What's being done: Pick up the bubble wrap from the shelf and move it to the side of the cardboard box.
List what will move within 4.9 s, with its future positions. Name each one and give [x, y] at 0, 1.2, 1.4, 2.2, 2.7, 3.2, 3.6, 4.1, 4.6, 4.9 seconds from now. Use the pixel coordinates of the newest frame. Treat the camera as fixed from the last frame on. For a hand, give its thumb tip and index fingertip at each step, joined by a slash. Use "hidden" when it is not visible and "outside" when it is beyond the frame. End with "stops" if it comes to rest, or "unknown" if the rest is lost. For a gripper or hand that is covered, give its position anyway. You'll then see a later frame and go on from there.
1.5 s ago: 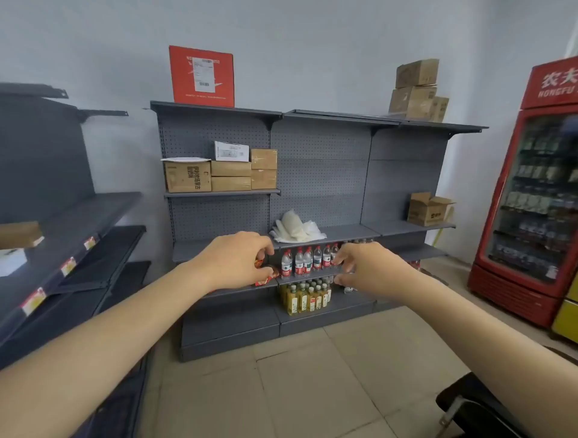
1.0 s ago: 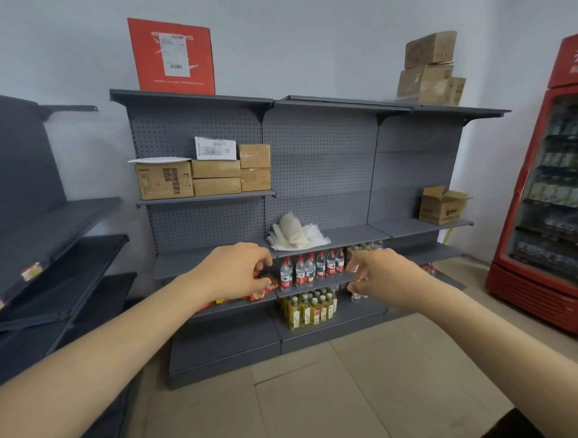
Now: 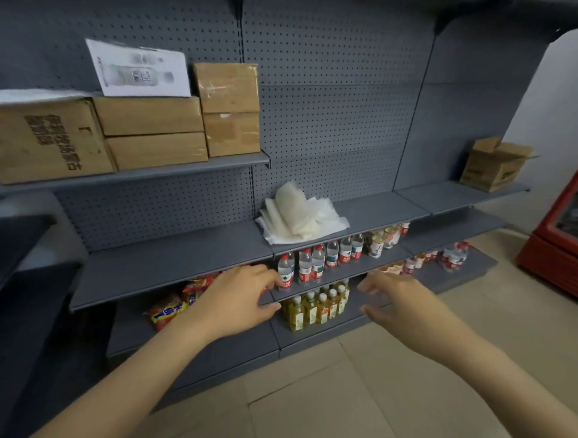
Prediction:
wide folded bubble wrap sheet: [295, 210] [295, 210] [295, 210] [295, 210] [293, 217] [295, 216] [301, 205] [305, 208] stops
stack of white wrap sheets: [321, 221] [321, 221] [321, 221] [321, 221] [320, 219] [322, 218] [323, 209] stops
left hand: [284, 302]/[290, 280] [303, 186]/[300, 186] [305, 183]/[301, 183] [275, 205]/[268, 208] [273, 213]/[274, 220] [283, 202]/[277, 219] [289, 192]/[281, 207] [300, 210]/[274, 211] [301, 203]/[276, 209] [302, 201]/[276, 208]
right hand: [359, 307]/[355, 288] [335, 187]/[333, 184] [335, 183]/[332, 181] [325, 190]/[328, 192] [330, 201]/[330, 207] [327, 205]/[328, 211] [323, 194]/[326, 196] [323, 198]/[328, 187] [326, 204]/[321, 190] [320, 202]/[322, 204]

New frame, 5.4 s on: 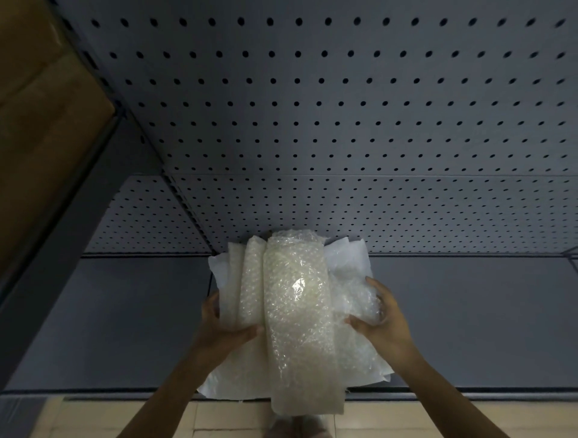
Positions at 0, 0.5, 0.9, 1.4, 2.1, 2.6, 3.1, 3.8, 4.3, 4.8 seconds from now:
wide folded bubble wrap sheet: [301, 321] [338, 321] [439, 343] outside outside outside outside hidden hidden outside
rolled bubble wrap sheet: [250, 303] [284, 297] [381, 304] outside outside outside outside hidden hidden outside
stack of white wrap sheets: [351, 316] [393, 323] [519, 368] outside hidden hidden hidden hidden hidden outside
left hand: [266, 330]/[225, 287] [300, 332]/[260, 273] [406, 338]/[358, 260] outside outside unknown
right hand: [346, 319]/[363, 280] [387, 329]/[405, 292] [499, 369]/[541, 338] outside unknown

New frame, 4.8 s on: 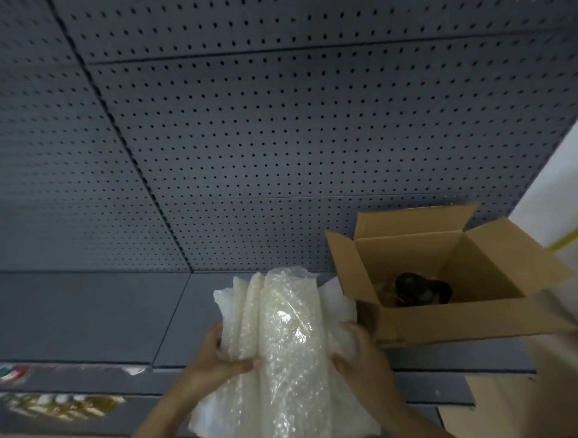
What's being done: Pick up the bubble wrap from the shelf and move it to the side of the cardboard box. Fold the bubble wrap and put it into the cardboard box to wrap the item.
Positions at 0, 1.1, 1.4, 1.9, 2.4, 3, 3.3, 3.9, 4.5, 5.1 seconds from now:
wide folded bubble wrap sheet: [294, 357] [280, 303] [279, 296] [232, 258] [307, 217] [440, 258] [456, 270] [461, 277] [465, 288] [438, 294]
rolled bubble wrap sheet: [247, 343] [241, 300] [253, 292] stops
stack of white wrap sheets: [339, 352] [316, 302] [333, 309] stops
glass teapot with black lid: [416, 290] [416, 290] [416, 290] [416, 290] hidden hidden hidden hidden [415, 283] [423, 271]
left hand: [263, 364]/[235, 321] [253, 301]/[231, 280] [281, 306]/[260, 291] [240, 289]/[234, 268] [291, 240]/[278, 216] [373, 249]/[373, 218] [442, 270]/[436, 231] [433, 286]/[437, 270] [430, 300]/[437, 293] [411, 286]/[418, 287]
right hand: [328, 352]/[340, 321] [329, 309]/[334, 306] [277, 317]/[285, 303] [254, 278]/[264, 248] [321, 229]/[330, 195] [477, 247]/[452, 240] [465, 268]/[437, 259] [419, 264]/[414, 262] [418, 262]/[415, 270] [456, 296]/[439, 292]

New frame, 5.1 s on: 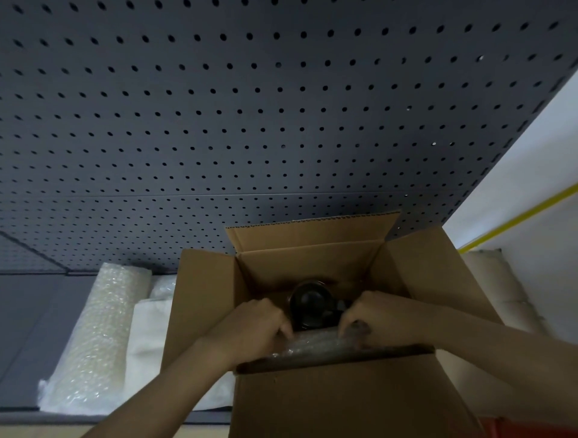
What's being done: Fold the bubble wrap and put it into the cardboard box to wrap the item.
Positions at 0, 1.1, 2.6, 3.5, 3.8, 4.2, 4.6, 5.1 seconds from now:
rolled bubble wrap sheet: [97, 336] [97, 336] [116, 338] [38, 316] [2, 324] [75, 359] [160, 373] [326, 341]
left hand: [291, 331]/[304, 328] [242, 326]/[263, 301] [2, 380]/[26, 357] outside outside outside/[30, 341] outside/[107, 401] [300, 392]/[337, 334]
right hand: [352, 340]/[333, 332] [321, 324]/[295, 292] [92, 328]/[63, 336] [33, 313]/outside outside [62, 392]/[15, 372] [137, 426]/[122, 378] [355, 399]/[330, 325]

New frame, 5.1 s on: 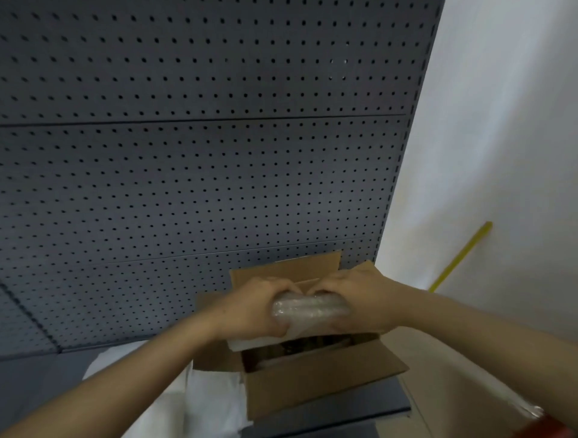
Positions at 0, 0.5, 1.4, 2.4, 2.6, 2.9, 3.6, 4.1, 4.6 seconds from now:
rolled bubble wrap sheet: [305, 316] [304, 285] [278, 295] [292, 303] [295, 306] [292, 309] [292, 317] [286, 317] [286, 317]
glass teapot with black lid: hidden [298, 320] [311, 328] [297, 337] stops
left hand: [294, 324]/[309, 292] [275, 298]/[288, 270] [304, 337]/[306, 313] [284, 301]/[291, 284] [277, 306]/[285, 288] [272, 305]/[277, 303] [278, 314]/[282, 314] [262, 307]/[272, 302] [195, 296]/[204, 287]
right hand: [322, 325]/[305, 295] [316, 282]/[307, 272] [295, 287]/[287, 280] [295, 305]/[290, 302] [309, 305]/[297, 295] [309, 301]/[302, 304] [309, 309]/[306, 313] [313, 300]/[310, 304] [247, 291]/[247, 288]

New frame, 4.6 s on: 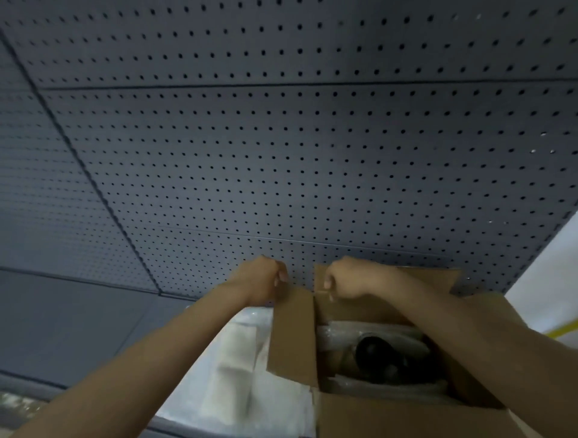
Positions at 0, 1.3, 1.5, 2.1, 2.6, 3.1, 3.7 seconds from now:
small folded white wrap piece: [231, 372] [221, 376] [222, 378] [174, 289] [167, 290] [174, 285] [256, 272]
left hand: [276, 287]/[285, 278] [187, 347]/[200, 341] [181, 347]/[195, 342] [161, 296]/[173, 282] [171, 284]/[179, 273] [172, 289]/[183, 270] [242, 286]/[252, 255]
right hand: [332, 296]/[332, 291] [227, 348]/[210, 335] [223, 342]/[219, 338] [195, 280]/[196, 247] [154, 299]/[185, 263] [174, 293]/[193, 260] [262, 286]/[280, 260]

